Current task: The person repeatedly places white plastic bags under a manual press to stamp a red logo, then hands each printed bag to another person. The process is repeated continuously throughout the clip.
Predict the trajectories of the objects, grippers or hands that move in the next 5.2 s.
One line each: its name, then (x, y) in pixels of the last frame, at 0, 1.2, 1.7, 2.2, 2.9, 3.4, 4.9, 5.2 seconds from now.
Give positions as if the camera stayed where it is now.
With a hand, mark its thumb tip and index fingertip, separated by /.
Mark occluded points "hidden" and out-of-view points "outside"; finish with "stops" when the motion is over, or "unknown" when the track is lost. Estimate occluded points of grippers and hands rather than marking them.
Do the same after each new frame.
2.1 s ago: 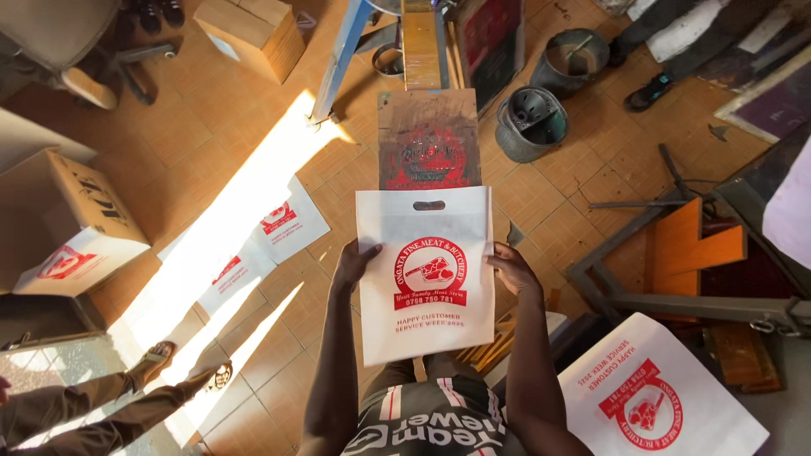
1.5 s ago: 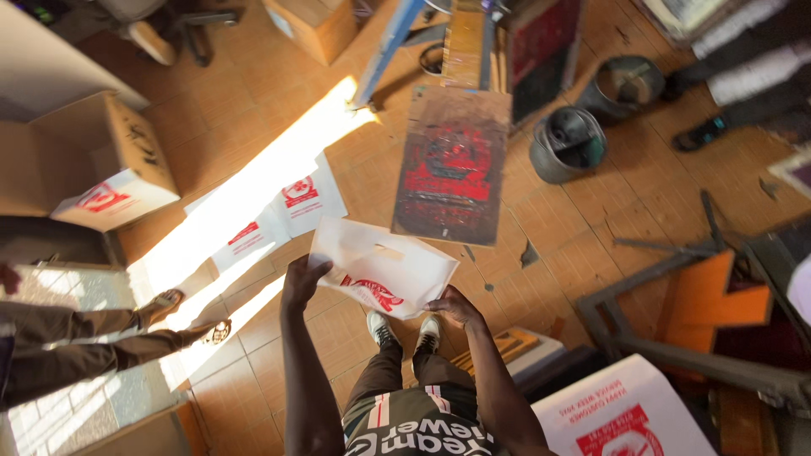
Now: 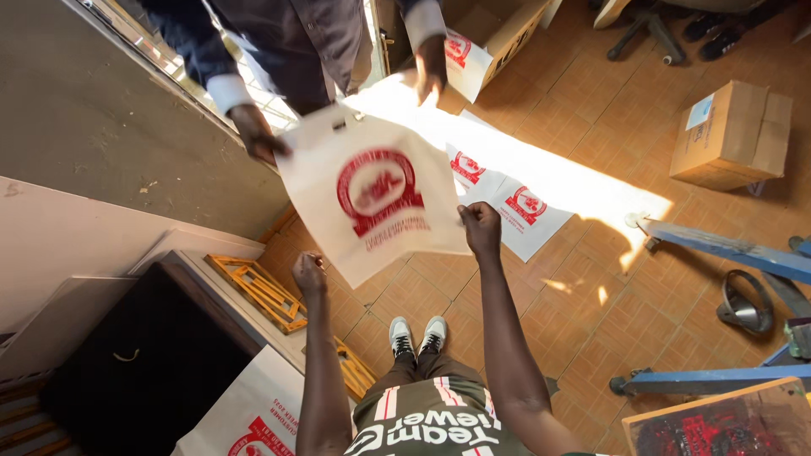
red-stained press platen: (722, 428) (722, 428) (714, 452) (703, 447) (717, 455) outside outside (734, 357)
left hand: (313, 254)/(321, 259) (661, 433)/(671, 438) outside outside outside/(666, 450) outside outside outside
right hand: (459, 206)/(464, 213) outside outside outside outside outside outside outside

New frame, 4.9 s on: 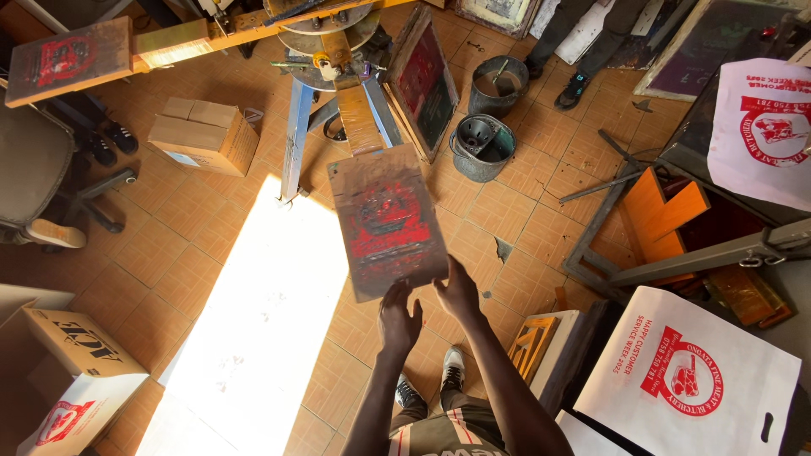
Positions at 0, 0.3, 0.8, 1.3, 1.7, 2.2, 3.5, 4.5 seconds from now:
white bag with red logo: hidden (577, 5) (577, 5) (577, 5) (410, 215) (410, 267) (423, 354) outside
red-stained press platen: (388, 222) (67, 66) stops
left hand: (417, 303)/(413, 289) (418, 303)/(418, 293) (436, 314)/(438, 305) (451, 288)/(444, 278) (377, 297)/(371, 297) (364, 326)/(364, 324) (369, 347)/(364, 349) outside
right hand: (432, 281)/(445, 254) (418, 289)/(413, 288) (438, 301)/(434, 304) (482, 272)/(477, 267) (477, 245)/(482, 236) (492, 284)/(492, 278) (469, 314)/(466, 299) outside

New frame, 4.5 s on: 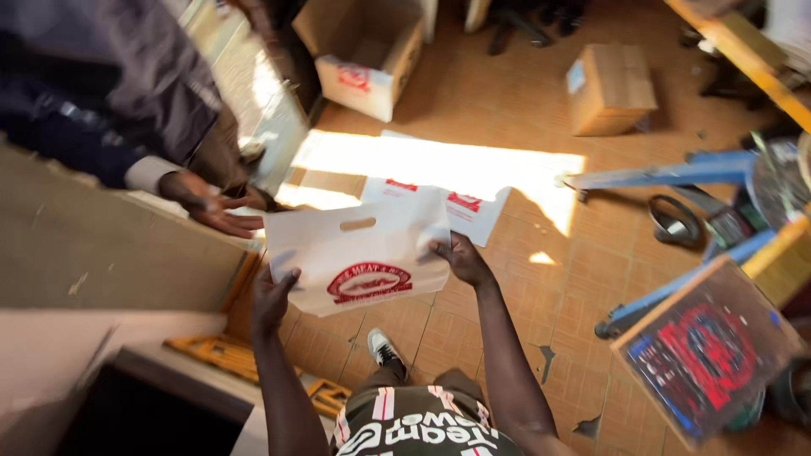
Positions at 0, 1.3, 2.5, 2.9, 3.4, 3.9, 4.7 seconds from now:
white bag with red logo: (361, 257) (140, 43) hidden hidden hidden hidden hidden
red-stained press platen with blue spots: (707, 348) (707, 348) (707, 348) (705, 351) (697, 355) (695, 350) (692, 342)
left hand: (300, 267)/(295, 262) (308, 199)/(309, 200) (649, 336)/(662, 336) (638, 367)/(645, 354) (626, 367)/(638, 354) (631, 373)/(631, 351) (631, 354)/(640, 343)
right hand: (427, 244)/(420, 242) (405, 198)/(408, 192) (708, 402)/(708, 396) (697, 420)/(701, 421) (667, 407)/(678, 412) (665, 408)/(678, 408) (673, 403)/(703, 412)

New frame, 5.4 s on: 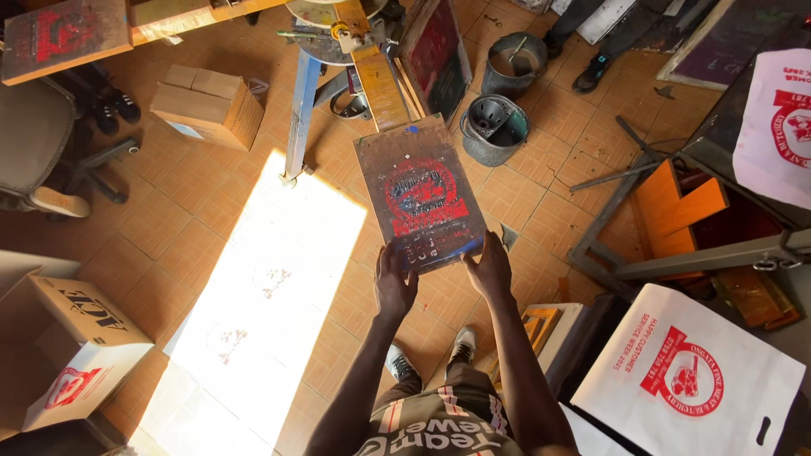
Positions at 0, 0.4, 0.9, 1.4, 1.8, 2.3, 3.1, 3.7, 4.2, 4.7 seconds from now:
white bag with red logo: hidden hidden hidden hidden hidden hidden hidden (618, 9) (618, 9) (464, 193)
red-stained press platen with blue spots: (422, 196) (439, 192) (458, 191) (442, 200) (442, 203) (448, 208) (416, 209) (220, 215) stops
left hand: (413, 271)/(402, 249) (428, 265)/(415, 251) (437, 251)/(422, 235) (431, 262)/(410, 241) (435, 268)/(416, 247) (422, 270)/(412, 250) (402, 273)/(399, 256) (432, 266)/(442, 259) (463, 273)/(463, 258) (413, 264)/(405, 263)
right hand: (463, 259)/(483, 235) (468, 252)/(485, 231) (438, 250)/(439, 240) (454, 261)/(462, 237) (444, 236)/(446, 223) (458, 248)/(481, 226) (442, 253)/(460, 231) (432, 273)/(423, 270) (462, 269)/(451, 260) (501, 229)/(498, 223)

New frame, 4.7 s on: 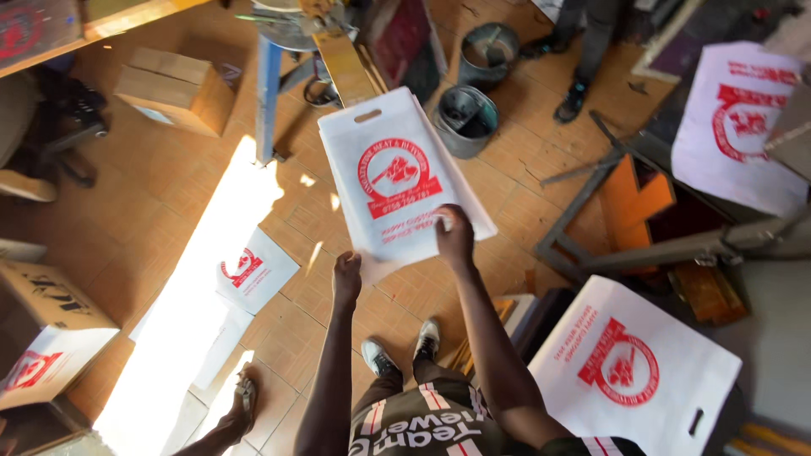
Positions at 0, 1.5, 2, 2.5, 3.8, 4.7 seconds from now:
white bag with red logo: (402, 181) (377, 274) (382, 296) (362, 288) outside outside
left hand: (357, 253)/(352, 252) (328, 286)/(326, 279) (330, 286)/(326, 285) (317, 311)/(314, 309) outside outside
right hand: (439, 218)/(435, 212) (432, 228)/(438, 223) (439, 259)/(439, 256) (431, 290)/(427, 280) (59, 418)/(65, 422) (27, 450)/(17, 443)

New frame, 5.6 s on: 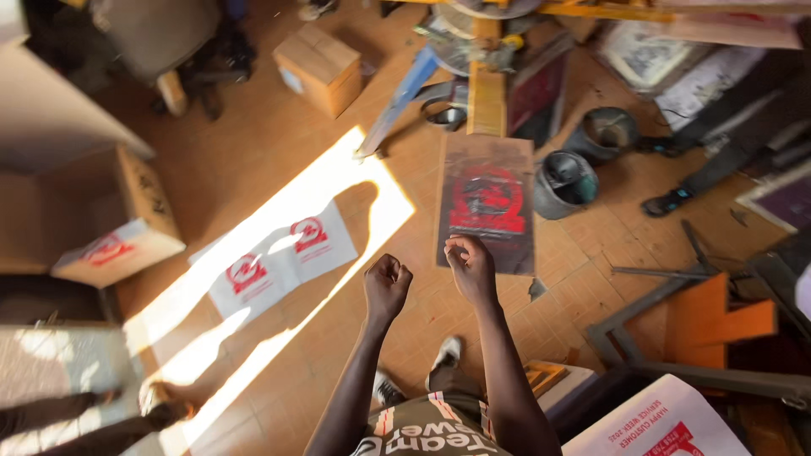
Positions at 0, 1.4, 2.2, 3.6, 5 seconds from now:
white bag with red logo: (735, 23) (735, 23) (735, 23) (735, 23) (551, 208)
red-stained press platen: (487, 203) (489, 207) (490, 203) (394, 181) (394, 181)
left hand: (402, 269)/(398, 279) (458, 264)/(439, 238) (457, 277)/(448, 249) (467, 276)/(472, 267) (463, 249)/(435, 245)
right hand: (447, 250)/(446, 246) (511, 272)/(531, 256) (502, 276)/(527, 255) (469, 275)/(465, 267) (569, 271)/(586, 267)

